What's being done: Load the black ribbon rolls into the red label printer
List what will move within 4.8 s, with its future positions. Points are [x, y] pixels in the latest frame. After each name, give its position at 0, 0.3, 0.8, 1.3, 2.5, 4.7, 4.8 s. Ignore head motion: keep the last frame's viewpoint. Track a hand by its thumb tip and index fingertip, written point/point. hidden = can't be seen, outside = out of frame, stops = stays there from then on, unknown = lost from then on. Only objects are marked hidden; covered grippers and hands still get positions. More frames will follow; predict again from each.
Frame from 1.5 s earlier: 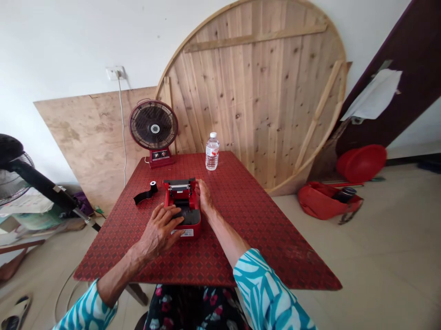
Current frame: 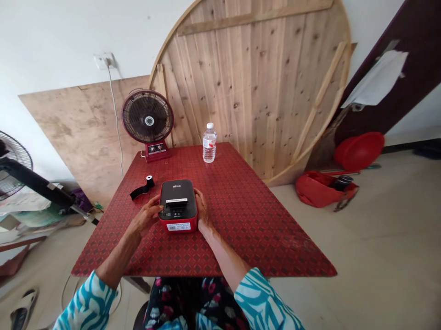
black ribbon roll with white core: [149, 183] [149, 183] [149, 183] [149, 183] [149, 183] [141, 182] [139, 187]
black ribbon roll with white core: hidden hidden [178, 199] [180, 197] [132, 180] hidden hidden
left hand: [165, 207]/[165, 195] [164, 208]/[165, 195] [164, 208]/[165, 195] [179, 198]/[185, 197] [133, 175]/[128, 171] [142, 182]/[146, 174] [141, 185]/[147, 177]

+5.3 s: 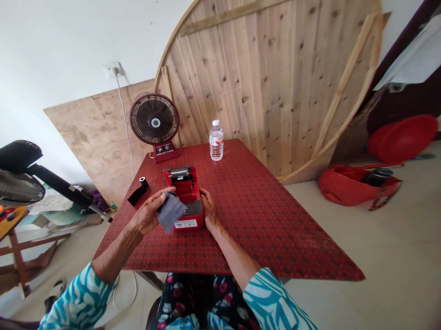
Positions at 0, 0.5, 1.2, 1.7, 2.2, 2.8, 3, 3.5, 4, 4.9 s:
black ribbon roll with white core: [170, 208] [177, 216] [174, 225] [164, 216] [172, 205] [177, 216] [173, 221] [182, 194] [186, 197] [184, 199]
left hand: [166, 196]/[174, 190] [171, 216]/[177, 197] [172, 225]/[175, 215] [157, 212]/[172, 198] [172, 203]/[177, 194] [173, 217]/[181, 203] [172, 217]/[177, 204] [182, 198]/[188, 191] [185, 200]/[191, 199] [180, 206]/[182, 208]

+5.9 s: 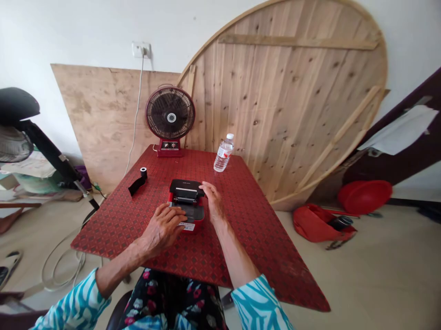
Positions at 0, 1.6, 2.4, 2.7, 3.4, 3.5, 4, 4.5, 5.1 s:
red label printer with black lid: [187, 205] [184, 207] [191, 207] [196, 208] [195, 209] [194, 209] [190, 204] [186, 202] [185, 201]
black ribbon roll with white core: hidden hidden [186, 197] [186, 196] [187, 197] [187, 196] [159, 174] [161, 182] [161, 182]
left hand: [183, 225]/[188, 221] [170, 205]/[173, 193] [181, 193]/[187, 190] [185, 194]/[191, 197] [185, 202]/[190, 198] [184, 199]/[189, 193] [157, 174]/[160, 170] [151, 166]/[153, 162] [148, 177]/[146, 175]
right hand: [204, 186]/[199, 187] [204, 202]/[200, 194] [204, 201]/[199, 194] [203, 200]/[198, 194] [203, 201]/[198, 194] stops

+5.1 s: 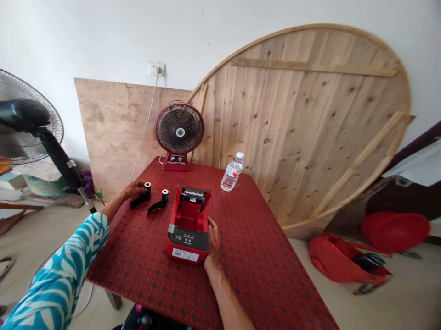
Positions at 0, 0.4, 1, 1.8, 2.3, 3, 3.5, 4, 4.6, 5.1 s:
black ribbon roll with white core: [146, 191] [174, 210] [192, 220] [197, 229] [194, 228] hidden hidden hidden [191, 213] [191, 213]
left hand: [151, 191]/[149, 188] [171, 207]/[173, 200] [185, 221]/[189, 220] [184, 243]/[187, 236] [183, 248]/[186, 247] [176, 239]/[180, 219] [169, 227]/[177, 221] [171, 224]/[174, 209] [170, 225]/[174, 209] [182, 219]/[184, 216]
right hand: [210, 225]/[205, 217] [208, 223]/[203, 214] [207, 222]/[202, 213] [208, 223]/[202, 215] [212, 206]/[207, 198] [206, 220]/[205, 212] [206, 221]/[205, 209] [209, 224]/[204, 214] stops

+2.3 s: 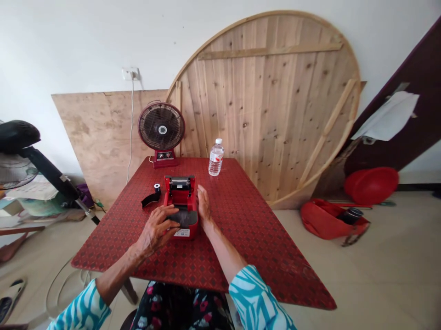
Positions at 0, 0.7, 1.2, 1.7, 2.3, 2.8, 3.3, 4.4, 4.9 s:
black ribbon roll with white core: [181, 207] hidden hidden hidden [181, 199] [181, 199] [181, 195] [128, 194] [144, 190]
left hand: [176, 227]/[179, 226] [169, 222]/[171, 205] [163, 214]/[170, 208] [165, 212]/[167, 199] [164, 212]/[167, 200] [173, 205]/[175, 203] [178, 204]/[184, 200] [128, 194]/[123, 189] [146, 192]/[146, 186]
right hand: [199, 191]/[196, 185] [195, 202]/[194, 196] [196, 204]/[194, 194] [199, 206]/[195, 200] [198, 206]/[194, 199] [197, 204]/[193, 198] [197, 205]/[192, 197] [198, 206]/[194, 200] [198, 206]/[195, 200]

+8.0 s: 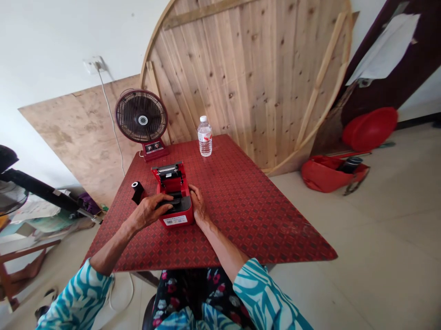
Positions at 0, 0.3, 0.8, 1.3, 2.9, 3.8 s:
left hand: [171, 206]/[174, 200] [173, 205]/[175, 205] [175, 220]/[178, 216] [176, 223]/[179, 216] [158, 196]/[156, 189] [160, 207]/[160, 197]
right hand: [192, 192]/[187, 185] [192, 191]/[187, 186] [187, 171]/[184, 168] [187, 188]/[183, 184] [186, 188]/[184, 175] [194, 193]/[192, 188]

